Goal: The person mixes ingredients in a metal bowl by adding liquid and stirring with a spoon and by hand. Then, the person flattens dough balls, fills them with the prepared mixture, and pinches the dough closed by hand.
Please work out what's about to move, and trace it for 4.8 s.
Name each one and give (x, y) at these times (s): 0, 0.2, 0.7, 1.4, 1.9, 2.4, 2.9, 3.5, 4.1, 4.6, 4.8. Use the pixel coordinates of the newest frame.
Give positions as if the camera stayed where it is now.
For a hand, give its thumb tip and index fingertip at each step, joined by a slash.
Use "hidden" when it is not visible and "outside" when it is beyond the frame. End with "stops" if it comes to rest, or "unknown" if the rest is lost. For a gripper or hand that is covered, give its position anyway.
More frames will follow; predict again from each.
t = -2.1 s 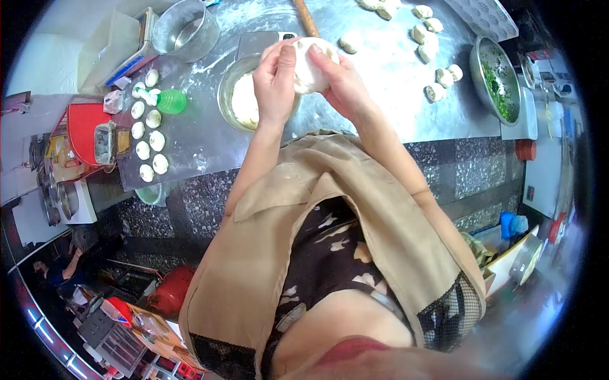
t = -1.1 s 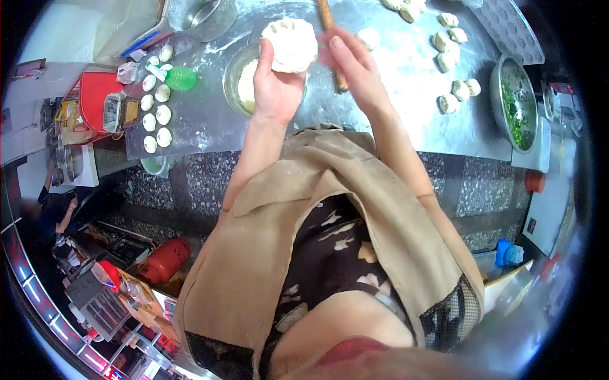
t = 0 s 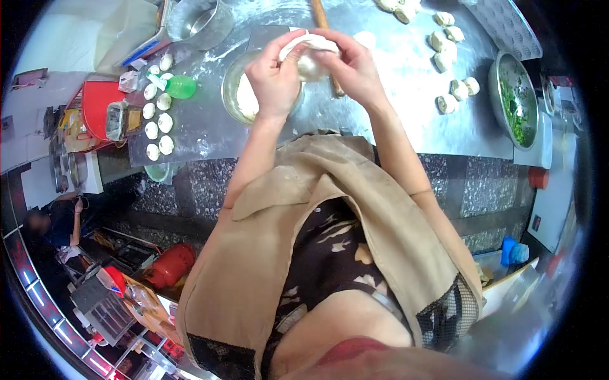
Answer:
white dough piece: (308, 55) (313, 58) (304, 50) (300, 64) (304, 70) (296, 71) (283, 77) (208, 125) (222, 117) (223, 115) (225, 108)
metal spoon: hidden hidden hidden hidden hidden hidden hidden hidden (262, 105) (270, 107) (274, 108)
left hand: (305, 46)/(301, 34) (307, 47)/(306, 35) (305, 48)/(295, 28) (295, 61)/(287, 48) (305, 66)/(301, 57) (293, 66)/(291, 54) (276, 72)/(267, 58) (206, 123)/(202, 115) (213, 117)/(215, 108) (218, 114)/(216, 107) (212, 109)/(219, 98)
right hand: (318, 53)/(316, 40) (327, 51)/(323, 38) (317, 52)/(317, 47) (313, 58)/(314, 52) (314, 65)/(314, 58) (308, 66)/(305, 61) (290, 75)/(288, 73) (284, 80)/(285, 80) (276, 101)/(276, 102) (277, 108)/(279, 109) (281, 101)/(283, 100)

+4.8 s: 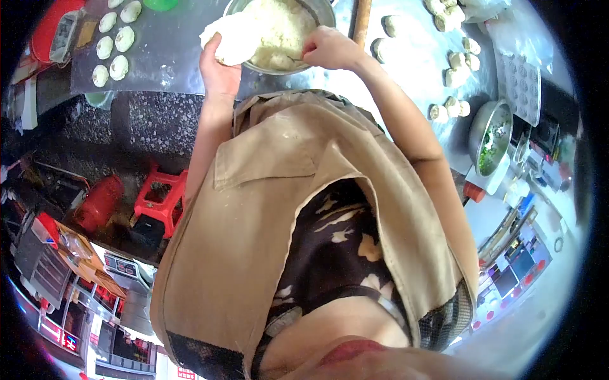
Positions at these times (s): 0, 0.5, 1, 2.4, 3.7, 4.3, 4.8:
white dough piece: (231, 38) (253, 31) (277, 25) (308, 47) (340, 54) (360, 50) (382, 49)
right hand: (308, 54)/(306, 53) (328, 38)/(323, 27) (340, 33)/(337, 16) (326, 41)/(326, 32) (352, 52)/(355, 42) (365, 58)/(368, 54) (377, 55)/(383, 47)

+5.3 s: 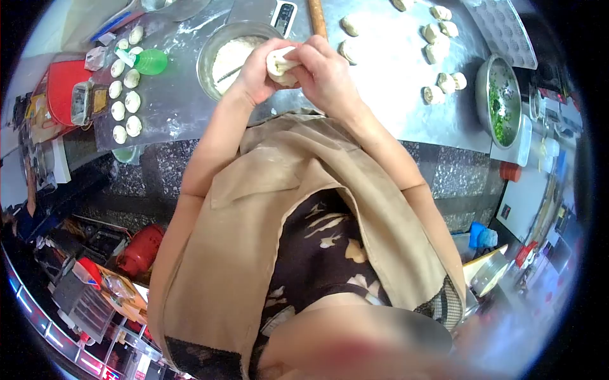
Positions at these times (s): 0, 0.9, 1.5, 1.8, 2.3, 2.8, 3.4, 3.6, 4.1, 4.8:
white dough piece: (283, 66) (332, 62) outside stops
white dough piece: (402, 3) (402, 3) (402, 3) (402, 3) (391, 2) (400, 7) (333, 18) (321, 15) (344, 6) (327, 17)
left hand: (283, 40)/(301, 47) (316, 50)/(340, 53) outside outside outside (409, 6)/outside outside outside outside (325, 12)/outside
right hand: (299, 71)/(294, 60) (343, 68)/(343, 63) outside outside outside/(398, 4) (416, 11)/outside outside outside/(339, 2) outside (335, 16)/outside

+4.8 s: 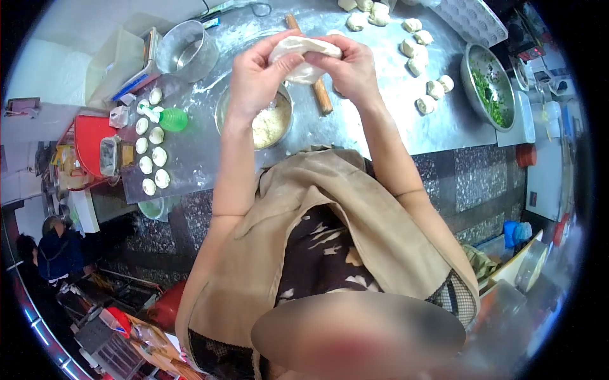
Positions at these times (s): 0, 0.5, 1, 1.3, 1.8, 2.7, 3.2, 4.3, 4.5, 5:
white dough piece: (304, 58) (289, 52) (289, 58) (284, 55) (284, 52) (286, 57) (296, 51) (287, 55) (284, 67) (201, 110)
left hand: (299, 54)/(297, 39) (287, 43)/(283, 27) (270, 48)/(268, 37) (263, 50)/(254, 35) (282, 45)/(280, 34) (282, 45)/(279, 31) (295, 49)/(285, 35) (283, 46)/(280, 33) (279, 54)/(278, 45) (195, 107)/(188, 102)
right hand: (309, 56)/(308, 43) (299, 44)/(292, 34) (302, 43)/(296, 28) (296, 54)/(287, 43) (294, 43)/(292, 33) (294, 53)/(289, 51) (305, 40)/(301, 32) (295, 51)/(293, 46) (293, 58)/(293, 56) (240, 85)/(242, 85)

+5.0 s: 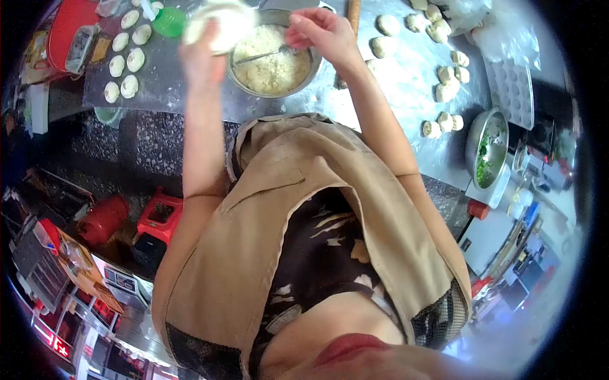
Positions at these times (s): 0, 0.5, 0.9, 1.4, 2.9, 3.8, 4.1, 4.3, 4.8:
white dough piece: (221, 26) (214, 58) (216, 57) (218, 55) (266, 47) (289, 54) (294, 57) (291, 65) (305, 45)
metal spoon: (263, 55) (252, 56) (277, 57) hidden hidden hidden hidden hidden (255, 53)
left hand: (217, 20)/(209, 10) (193, 56)/(203, 45) unknown
right hand: (291, 22)/(289, 21) (259, 55)/(259, 50) (294, 63)/(291, 57) (279, 86)/(278, 85) (314, 55)/(316, 34) (314, 49)/(313, 42) (319, 52)/(317, 43) (320, 63)/(315, 52) (323, 54)/(328, 46)

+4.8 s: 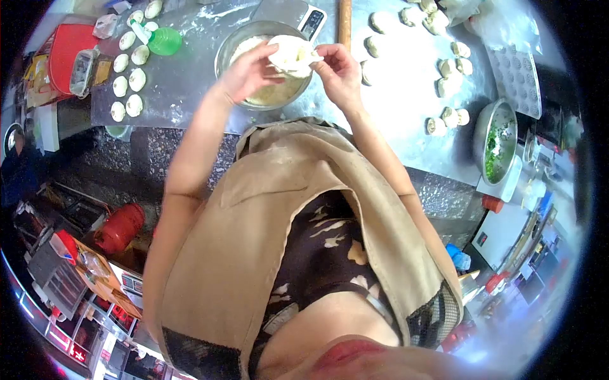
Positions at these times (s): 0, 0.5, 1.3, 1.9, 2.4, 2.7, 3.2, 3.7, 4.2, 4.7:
white dough piece: (292, 56) (297, 58) (298, 68) (300, 70) (322, 80) (336, 67) (407, 46) (412, 36) stops
white dough piece: (411, 16) (411, 16) (411, 16) (411, 16) (411, 16) (411, 16) (411, 16) (411, 16) outside (353, 43)
left hand: (273, 49)/(284, 44) (289, 58)/(300, 41) (298, 68)/(304, 34) (289, 39)/(314, 50) (322, 42)/(345, 70) (322, 54)/(348, 59) (401, 59)/(396, 65) (385, 50)/(377, 49) (387, 37)/(382, 31) (322, 16)/(372, 13)
right hand: (309, 64)/(314, 55) (315, 65)/(310, 58) (312, 79)/(305, 73) (317, 72)/(312, 59) (334, 99)/(330, 92) (348, 78)/(349, 68) (418, 42)/(412, 45) (419, 24)/(419, 29) (400, 10)/(408, 6) (372, 70)/(388, 48)

